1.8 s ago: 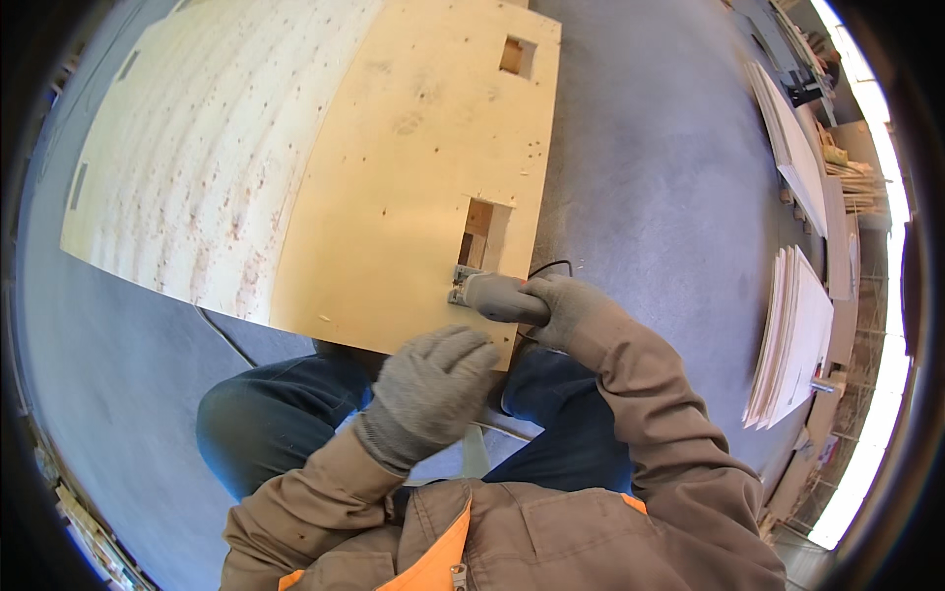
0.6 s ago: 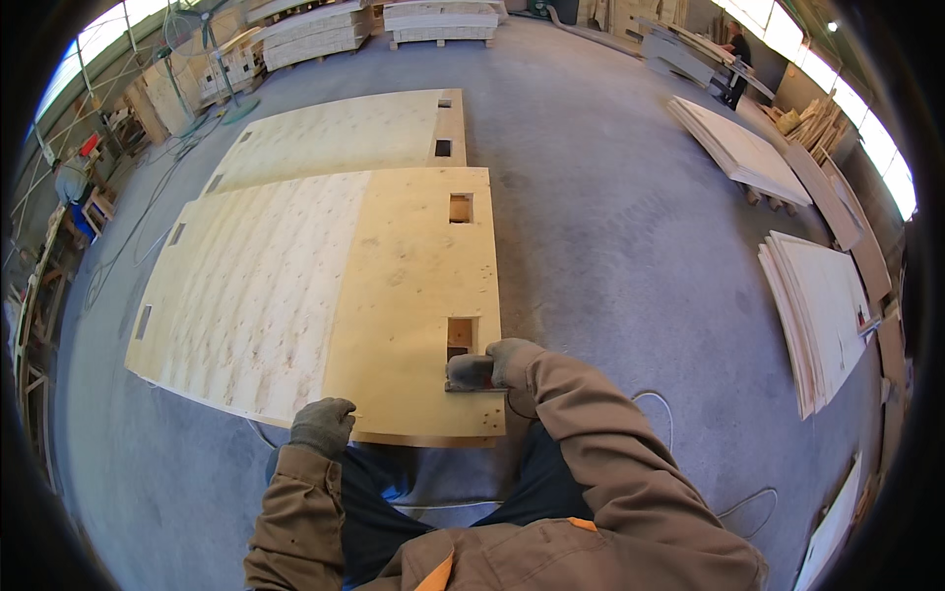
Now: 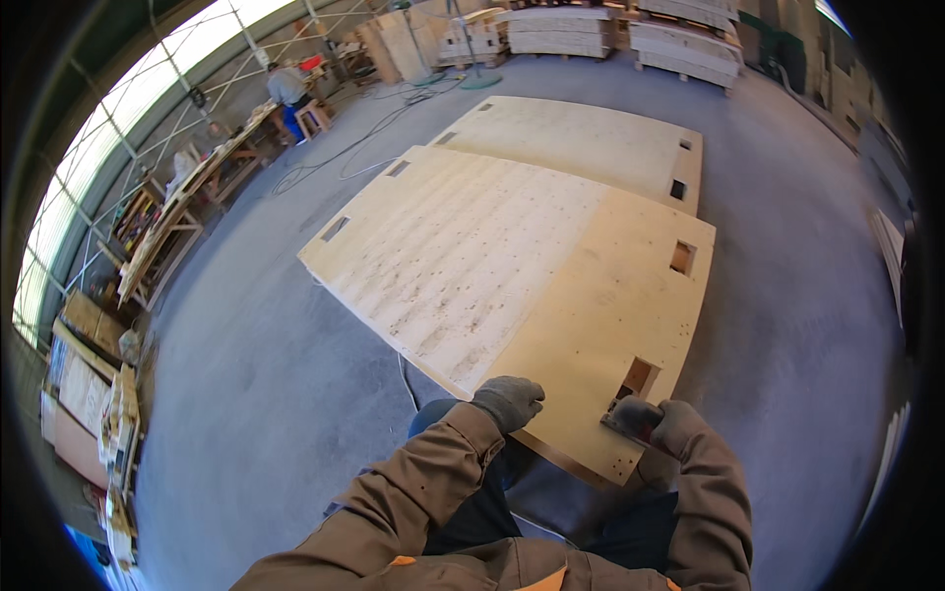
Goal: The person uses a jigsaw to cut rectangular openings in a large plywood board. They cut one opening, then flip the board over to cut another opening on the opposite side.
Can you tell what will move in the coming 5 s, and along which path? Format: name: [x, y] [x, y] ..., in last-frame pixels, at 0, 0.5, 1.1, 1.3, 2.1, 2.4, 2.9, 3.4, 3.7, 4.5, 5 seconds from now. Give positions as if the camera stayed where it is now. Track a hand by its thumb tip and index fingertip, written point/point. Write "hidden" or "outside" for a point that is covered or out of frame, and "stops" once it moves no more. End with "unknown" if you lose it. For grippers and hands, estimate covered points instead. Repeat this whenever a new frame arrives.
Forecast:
red and gray corded jigsaw: [633, 420] [642, 417] [637, 421] [653, 425] [633, 420] [631, 422] [630, 416] [717, 383] [785, 435] [677, 555] [710, 508]
left hand: [538, 405]/[536, 399] [536, 408]/[532, 404] [546, 416]/[545, 409] [565, 418]/[566, 409] [560, 423]/[562, 409] [559, 425]/[559, 409] [559, 424]/[562, 408] [550, 415]/[554, 401] [544, 411]/[548, 397] [509, 392]/[512, 379] [517, 402]/[514, 389]
right hand: [657, 437]/[659, 420] [661, 432]/[664, 416] [655, 432]/[660, 420] [672, 438]/[674, 427] [662, 434]/[667, 420] [662, 435]/[666, 420] [659, 434]/[665, 416] [737, 414]/[744, 405] [783, 469]/[793, 462] [669, 568]/[667, 568] [711, 522]/[708, 519]

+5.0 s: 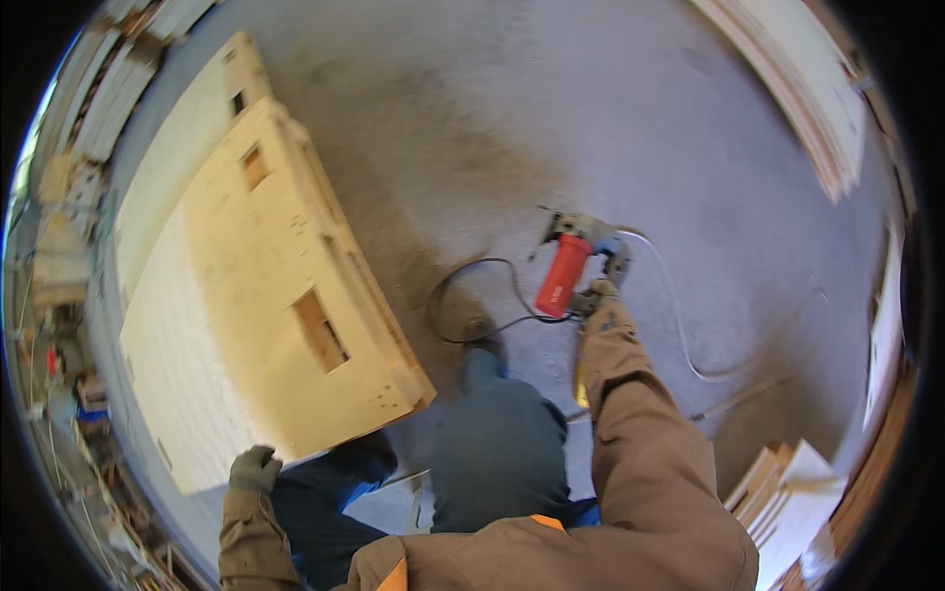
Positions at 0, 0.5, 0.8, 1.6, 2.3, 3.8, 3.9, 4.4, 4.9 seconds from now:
red and gray corded jigsaw: [576, 257] [575, 257] [568, 266] [569, 260] [530, 270] stops
large plywood panel with rectangular openings: [222, 318] [222, 318] [222, 318] [222, 318] [217, 345] [205, 281] stops
left hand: [277, 462]/[270, 452] [291, 463]/[284, 453] [296, 468]/[287, 458] [327, 434]/[319, 428] [303, 446]/[318, 434] [238, 393]/[244, 393] [243, 440]/[248, 440] outside outside
right hand: [586, 276]/[581, 276] [591, 278]/[592, 281] [587, 282]/[582, 285] [612, 239]/[613, 234] [354, 316]/[382, 309] [285, 233]/[301, 222] [306, 264]/[325, 248] [360, 418]/[382, 400] [222, 420]/[239, 398]

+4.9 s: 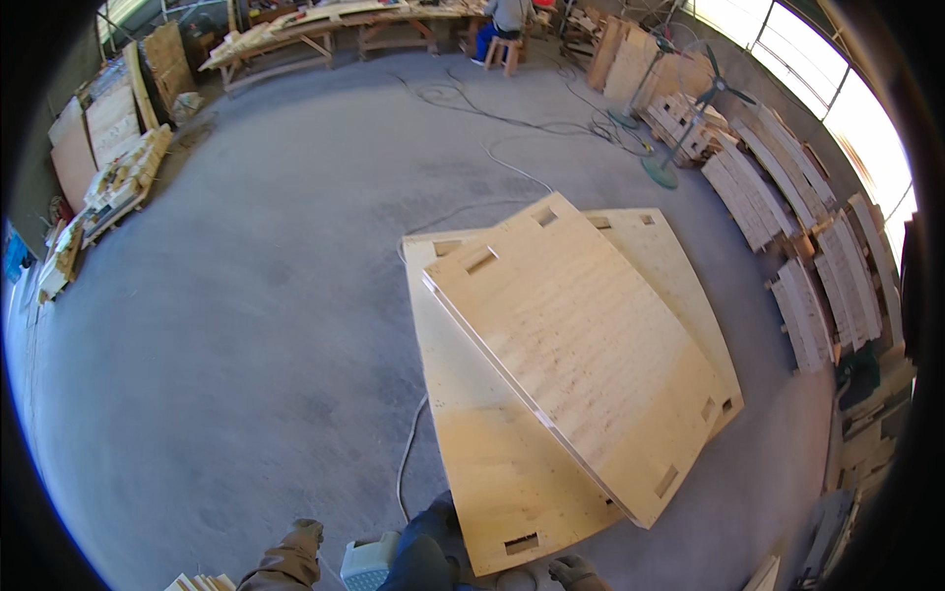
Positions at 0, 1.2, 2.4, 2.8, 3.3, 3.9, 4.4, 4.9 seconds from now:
large plywood panel with rectangular openings: [583, 347] [583, 347] [583, 347] [583, 347] [583, 347] [583, 347] [583, 347] [535, 329]
left hand: [321, 527]/[319, 527] [215, 440]/[218, 445] [285, 196]/[283, 202] [330, 109]/[333, 112] [361, 109]/[356, 115] [496, 98]/[491, 98] [531, 111]/[527, 106] [543, 135]/[545, 131]
right hand: [545, 561]/[545, 556] [468, 486]/[474, 496] [459, 303]/[458, 312] [442, 198]/[442, 209] [442, 181]/[439, 193] [456, 173]/[446, 187] [502, 182]/[496, 200] [521, 205]/[521, 221]

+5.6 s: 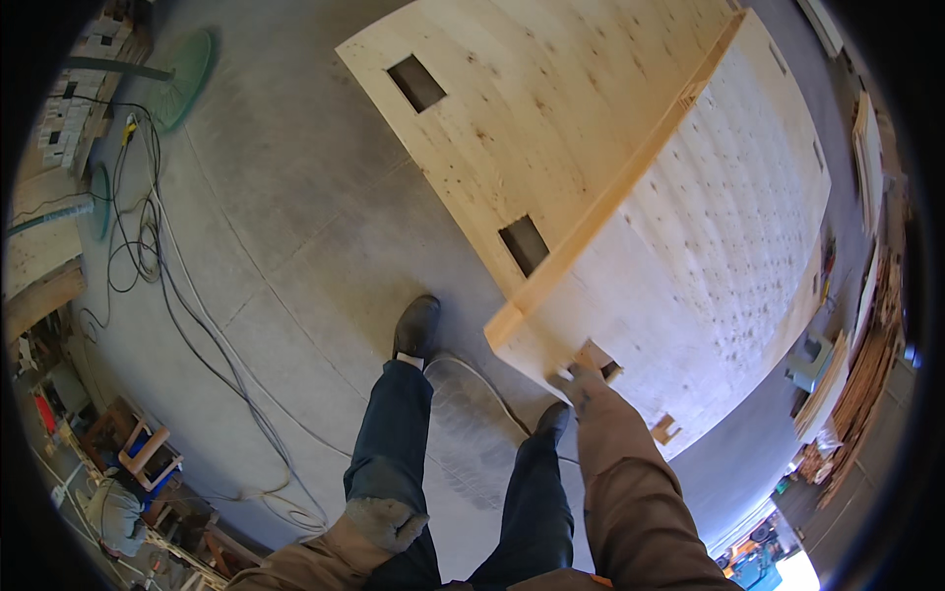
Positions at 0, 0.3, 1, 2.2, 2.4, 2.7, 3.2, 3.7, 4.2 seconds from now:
large plywood panel with rectangular openings: [701, 244] [676, 171] [668, 166] [621, 146] [606, 157] [580, 142] [528, 135] [550, 115] [528, 133]
left hand: [422, 522]/[400, 520] [412, 522]/[398, 525] [405, 480]/[385, 485] [470, 118]/[462, 104] [494, 116]/[474, 110] [476, 83]/[455, 77] [381, 95]/[365, 93] [431, 60]/[411, 57] [422, 66]/[403, 67]
right hand: [549, 377]/[563, 368] [485, 179]/[509, 173] [565, 322]/[581, 329] [569, 337]/[550, 339] [585, 339]/[566, 340] [570, 315]/[555, 311] [495, 322]/[480, 318] [559, 275]/[545, 277] [556, 279]/[539, 280]

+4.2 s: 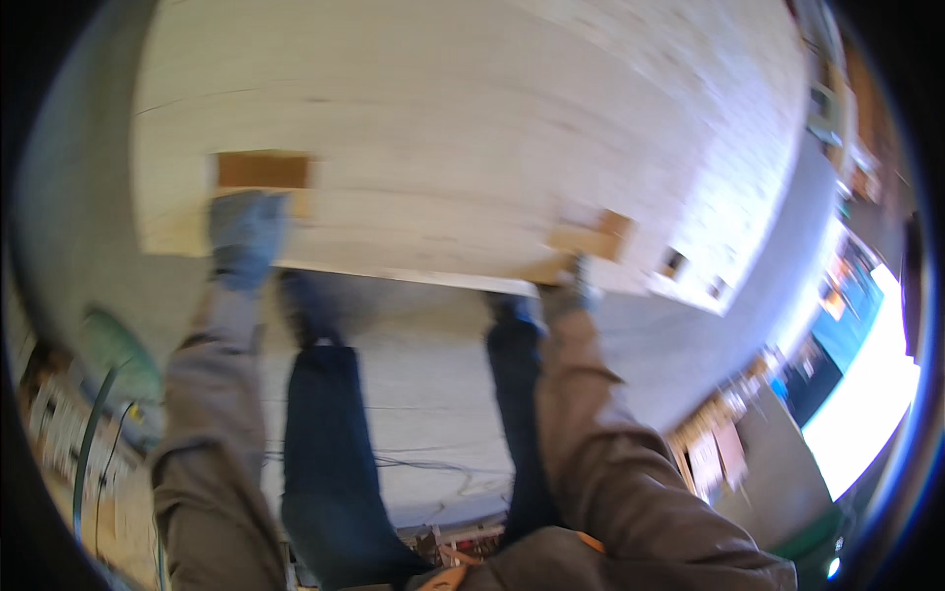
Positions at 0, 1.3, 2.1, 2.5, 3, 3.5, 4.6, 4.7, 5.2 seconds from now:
large plywood panel with rectangular openings: [443, 96] [480, 107] [457, 117] [465, 110] [480, 133] [461, 124] outside stops
left hand: [284, 193]/[269, 216] [273, 203]/[255, 218] [237, 202]/[215, 222] [219, 199]/[196, 217] [283, 258]/[263, 267] [260, 236]/[243, 249] [264, 317]/[254, 304] [250, 372]/[242, 362] [217, 472]/[217, 460]
right hand: [585, 250]/[566, 248] [568, 249]/[560, 256] [573, 246]/[561, 254] [565, 244]/[550, 255] [579, 276]/[560, 277] [538, 274]/[525, 282] [551, 302]/[536, 312] [540, 323]/[532, 342] [569, 480]/[573, 466]

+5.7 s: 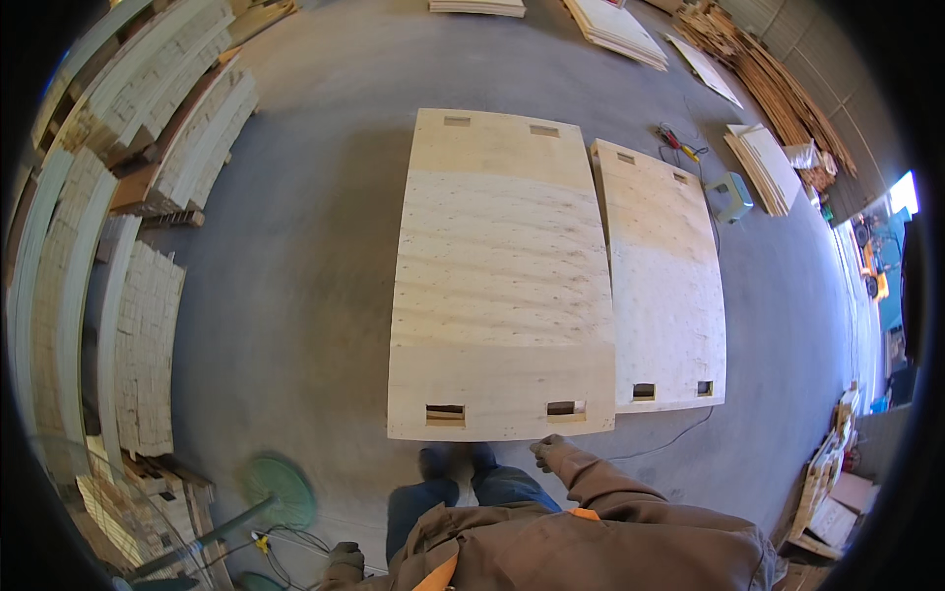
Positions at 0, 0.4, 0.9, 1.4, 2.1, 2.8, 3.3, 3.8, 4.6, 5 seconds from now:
left hand: [359, 549]/[354, 545] [315, 489]/[313, 483] [248, 406]/[250, 409] [213, 309]/[217, 310] [257, 176]/[258, 180] [289, 98]/[290, 102] [344, 68]/[345, 69] [345, 64]/[346, 66] [345, 52]/[346, 53] [372, 41]/[370, 42]
right hand: [530, 445]/[537, 448] [560, 475]/[566, 480] [425, 390]/[439, 400] [378, 302]/[391, 314] [380, 170]/[380, 186] [426, 97]/[431, 107] [435, 89]/[432, 97] [431, 68]/[433, 79] [440, 74]/[439, 82] [454, 87]/[452, 96]

